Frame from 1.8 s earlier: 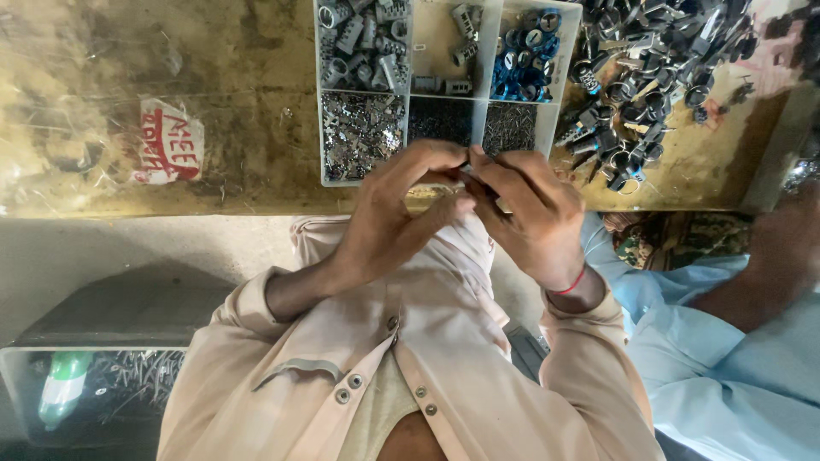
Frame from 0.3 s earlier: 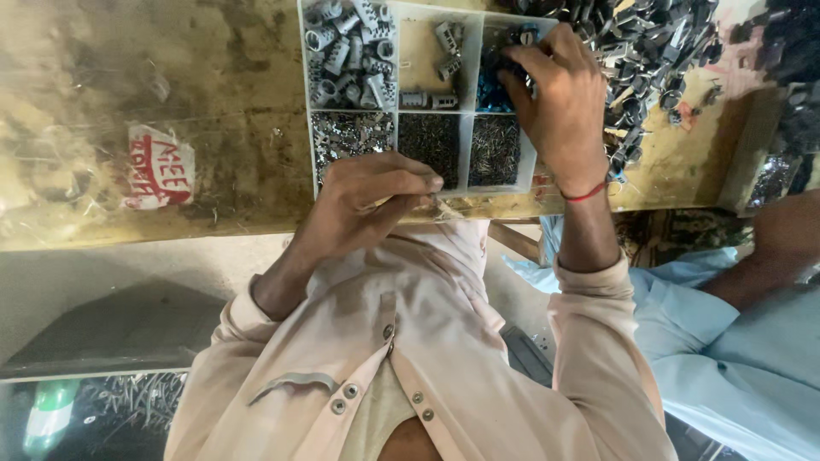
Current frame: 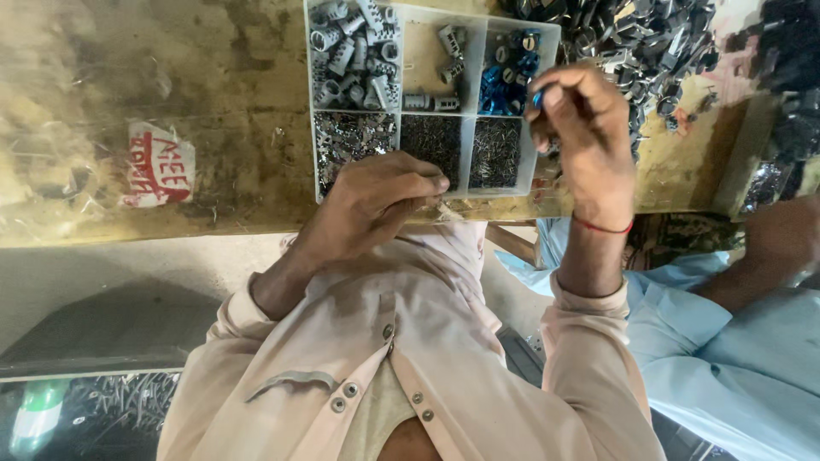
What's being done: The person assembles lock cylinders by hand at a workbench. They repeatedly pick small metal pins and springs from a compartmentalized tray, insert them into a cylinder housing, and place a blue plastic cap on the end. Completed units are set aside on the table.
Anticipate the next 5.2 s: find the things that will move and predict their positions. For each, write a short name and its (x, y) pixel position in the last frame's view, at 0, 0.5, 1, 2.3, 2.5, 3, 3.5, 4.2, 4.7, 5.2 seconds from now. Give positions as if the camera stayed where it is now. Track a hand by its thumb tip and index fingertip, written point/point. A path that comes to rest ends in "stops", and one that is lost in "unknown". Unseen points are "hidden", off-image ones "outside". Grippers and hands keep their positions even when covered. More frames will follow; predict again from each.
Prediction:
grey lock cylinder housing: hidden (445, 179) (434, 192) (431, 181) (427, 179) (430, 186) (419, 187) (414, 182) (414, 172) (418, 169)
blue cylinder cap: (538, 99) (457, 177) (442, 192) (440, 183) (437, 181) (440, 188) (429, 189) (424, 184) (423, 174) (426, 171)
left hand: (427, 201)/(437, 186) (422, 216)/(437, 192) (432, 201)/(442, 161) (430, 187)/(445, 170) (430, 184)/(445, 166) (434, 195)/(448, 174) (420, 194)/(436, 176) (416, 188)/(429, 171) (415, 180)/(429, 161) (419, 178)/(432, 158)
right hand: (541, 96)/(534, 94) (469, 176)/(459, 167) (452, 193)/(445, 157) (578, 151)/(595, 154) (597, 160)/(606, 149) (541, 188)/(553, 149) (584, 196)/(601, 175) (589, 173)/(594, 152) (572, 198)/(594, 185) (623, 175)/(658, 164)

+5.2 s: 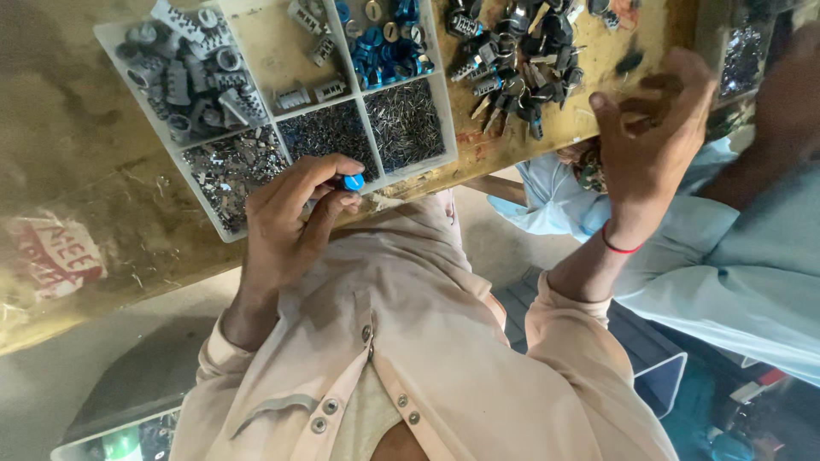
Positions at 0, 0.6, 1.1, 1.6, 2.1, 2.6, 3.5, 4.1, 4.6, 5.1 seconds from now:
grey lock cylinder housing: (341, 183) (335, 181) (336, 180) (337, 180) (380, 164) hidden hidden hidden hidden hidden
blue cylinder cap: (352, 182) (348, 179) (349, 179) (349, 179) (392, 163) (410, 175) hidden hidden hidden hidden
black-headed key set: hidden (553, 69) (547, 84) (499, 96) (457, 140) (422, 170) hidden hidden hidden hidden
left hand: (348, 191)/(351, 166) (341, 189)/(345, 161) (343, 188)/(346, 164) (342, 187)/(347, 163) (389, 174)/(391, 146) (412, 185)/(409, 150) (260, 193)/(250, 185) (247, 199)/(235, 188) (300, 190)/(303, 174) (324, 184)/(318, 163)
right hand: (603, 106)/(645, 79) (566, 83)/(555, 71) (550, 95)/(568, 88) (523, 131)/(522, 93) (463, 128)/(455, 121) (424, 165)/(400, 133) (387, 130)/(378, 120) (348, 162)/(343, 154) (337, 173)/(333, 154) (360, 161)/(357, 159)

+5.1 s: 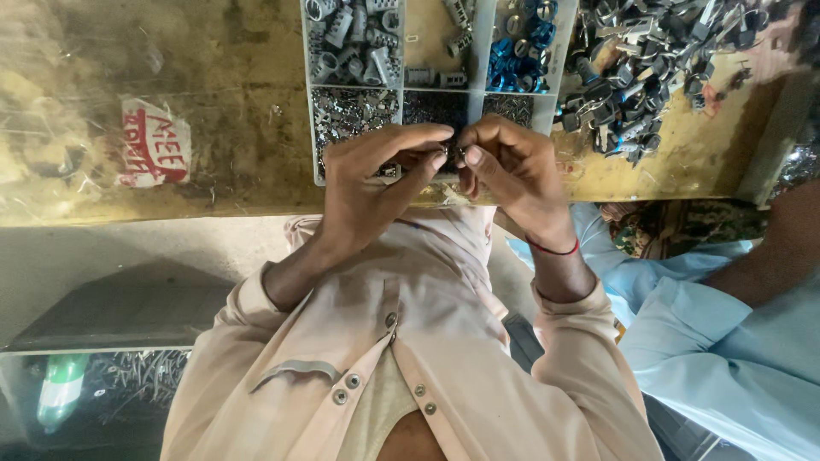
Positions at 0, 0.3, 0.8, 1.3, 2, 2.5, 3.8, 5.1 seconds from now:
tiny metal plate: (443, 150) (447, 158) (444, 173) (434, 165) (436, 172) (445, 174) (450, 172) (434, 184)
left hand: (433, 159)/(441, 138) (436, 158)/(443, 138) (433, 175)/(441, 162) (423, 172)/(429, 147) (431, 175)/(435, 164) (436, 177)/(441, 169) (442, 174)/(445, 160) (428, 186)/(431, 183)
right hand: (467, 151)/(461, 148) (462, 161)/(460, 159) (453, 172)/(453, 168) (445, 170)/(445, 157) (489, 160)/(489, 147) (517, 134)/(516, 126) (452, 180)/(464, 166) (467, 80)/(473, 55)

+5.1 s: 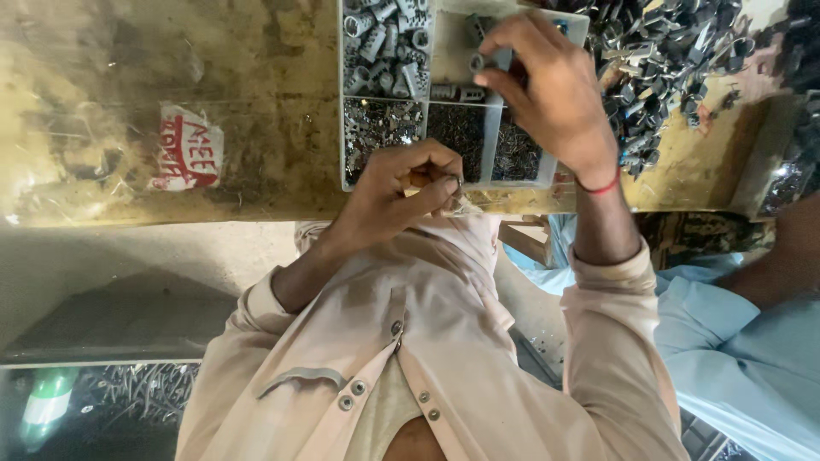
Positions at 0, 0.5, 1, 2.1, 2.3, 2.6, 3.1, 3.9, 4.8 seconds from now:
grey lock cylinder housing: (484, 61) (477, 173) (482, 185) hidden hidden hidden hidden hidden hidden
left hand: (451, 184)/(454, 181) (458, 178)/(450, 178) (471, 182)/(455, 186) (465, 179)/(474, 166) (460, 175)/(464, 164) (452, 168)/(456, 157) stops
right hand: (487, 87)/(495, 63) (487, 175)/(480, 154) (502, 192)/(489, 167) (541, 50)/(545, 40) (544, 30)/(544, 21) (542, 19)/(541, 12) (516, 24)/(524, 8) (499, 24)/(492, 7) (532, 27)/(534, 17)

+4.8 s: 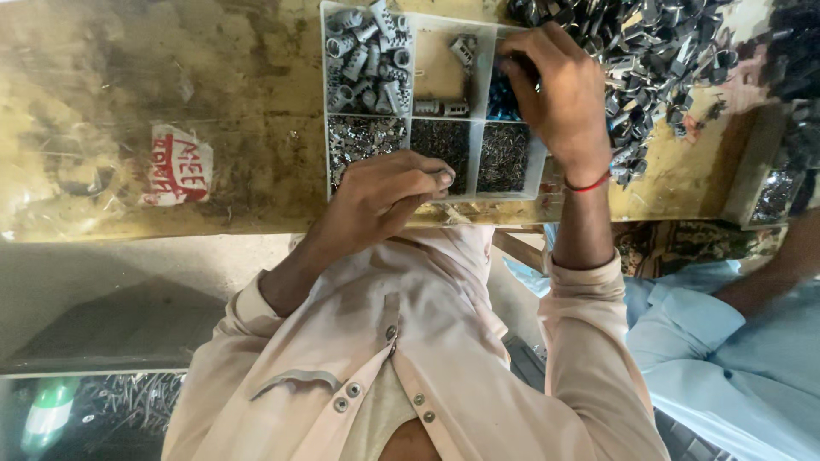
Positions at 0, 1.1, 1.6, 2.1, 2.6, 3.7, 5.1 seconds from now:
grey lock cylinder housing: hidden (450, 181) (433, 201) (412, 179) (437, 191) hidden hidden
blue cylinder cap: hidden (464, 181) (440, 208) (423, 180) (448, 194) (501, 215) hidden
black-headed key set: hidden hidden hidden hidden (608, 154) (520, 216) hidden
left hand: (432, 194)/(435, 186) (433, 214)/(445, 188) (434, 199)/(444, 168) (414, 185)/(423, 164) (437, 199)/(454, 178) (492, 233)/(503, 206) (376, 184)/(374, 174)
right hand: (509, 62)/(510, 53) (477, 177)/(469, 170) (441, 192)/(448, 155) (640, 206)/(643, 169) (617, 150)/(628, 142) (527, 226)/(523, 188) (441, 176)/(454, 168)

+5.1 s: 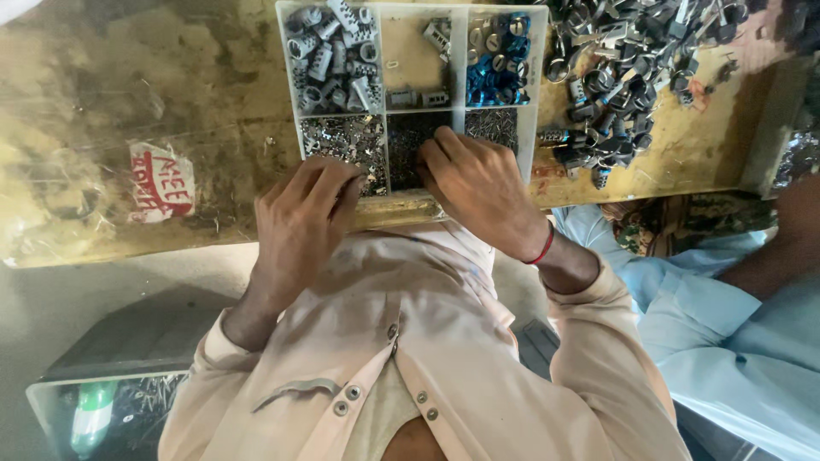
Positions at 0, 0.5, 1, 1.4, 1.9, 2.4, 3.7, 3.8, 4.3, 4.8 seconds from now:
tiny metal plate: hidden hidden (403, 177) (445, 179) (447, 177) (439, 174) (436, 176) (437, 176) (432, 171) (428, 171)
left hand: (357, 184)/(352, 175) (343, 174)/(341, 161) (397, 178)/(393, 162) (437, 183)/(438, 165) (435, 178)/(444, 163) (431, 178)/(432, 168) (425, 181)/(427, 171) (427, 181)/(430, 171) (422, 175)/(425, 165) (419, 175)/(422, 165)
right hand: (424, 171)/(436, 161) (449, 150)/(447, 142) (465, 165)/(456, 169) (461, 178)/(456, 183) (457, 175)/(449, 179) (489, 141)/(499, 134) (450, 181)/(458, 171) (454, 174)/(457, 169) (443, 173)/(449, 164) (442, 175)/(450, 163)

